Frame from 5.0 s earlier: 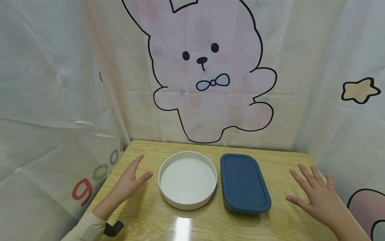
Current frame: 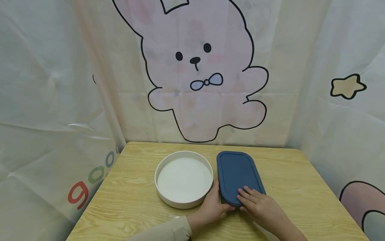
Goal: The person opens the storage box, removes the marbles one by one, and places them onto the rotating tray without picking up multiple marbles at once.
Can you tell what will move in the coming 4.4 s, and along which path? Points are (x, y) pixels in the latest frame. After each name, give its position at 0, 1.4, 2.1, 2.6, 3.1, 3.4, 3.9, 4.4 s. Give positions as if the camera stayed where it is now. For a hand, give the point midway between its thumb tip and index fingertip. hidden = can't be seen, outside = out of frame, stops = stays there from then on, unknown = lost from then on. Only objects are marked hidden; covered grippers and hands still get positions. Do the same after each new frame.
dark blue storage box lid: (241, 178) (268, 160) (287, 165) (294, 174) (293, 180) (292, 182) (292, 183) (291, 186)
right hand: (241, 204) (289, 173) (319, 176) (329, 183) (327, 192) (325, 201) (324, 205) (324, 212)

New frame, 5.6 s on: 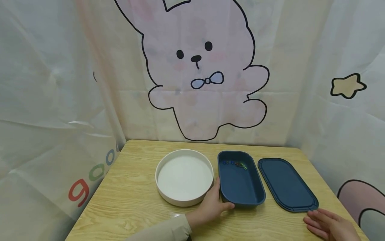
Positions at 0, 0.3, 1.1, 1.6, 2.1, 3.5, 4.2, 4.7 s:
left hand: (230, 189) (231, 188) (231, 184) (231, 178) (215, 171) (160, 171) (160, 179) (161, 181)
right hand: (322, 216) (321, 206) (298, 176) (288, 163) (268, 152) (230, 152) (228, 159) (227, 163)

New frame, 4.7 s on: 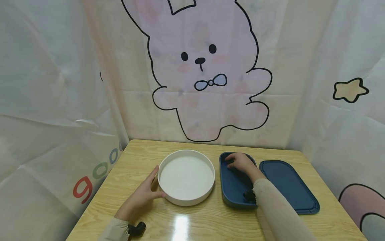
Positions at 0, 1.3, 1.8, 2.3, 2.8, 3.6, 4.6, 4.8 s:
blue glass marble: hidden (228, 159) (224, 151) (213, 144) (199, 142) (184, 147) (180, 159) (180, 160)
right hand: (229, 164) (230, 159) (226, 151) (215, 146) (201, 143) (186, 149) (183, 160) (182, 162)

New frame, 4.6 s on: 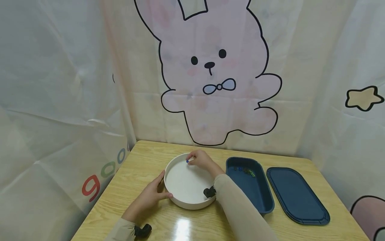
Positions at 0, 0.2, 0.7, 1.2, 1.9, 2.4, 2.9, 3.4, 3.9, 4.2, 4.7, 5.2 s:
grayish clear glass marble: hidden hidden hidden hidden hidden hidden hidden hidden hidden (236, 170) (234, 166) (230, 158)
right hand: (189, 163) (189, 164) (189, 166) (190, 159) (211, 151) (227, 155) (236, 162) (238, 168) (238, 170) (239, 172) (236, 166) (233, 158)

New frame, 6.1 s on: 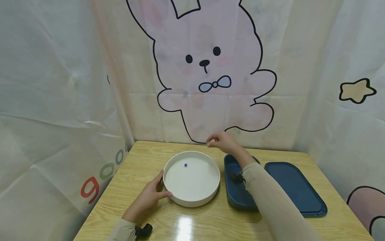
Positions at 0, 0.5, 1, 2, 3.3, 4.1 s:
grayish clear glass marble: (208, 144) (197, 147) (190, 153) (190, 164) stops
right hand: (209, 145) (199, 148) (193, 153) (192, 162) (218, 150) (238, 152)

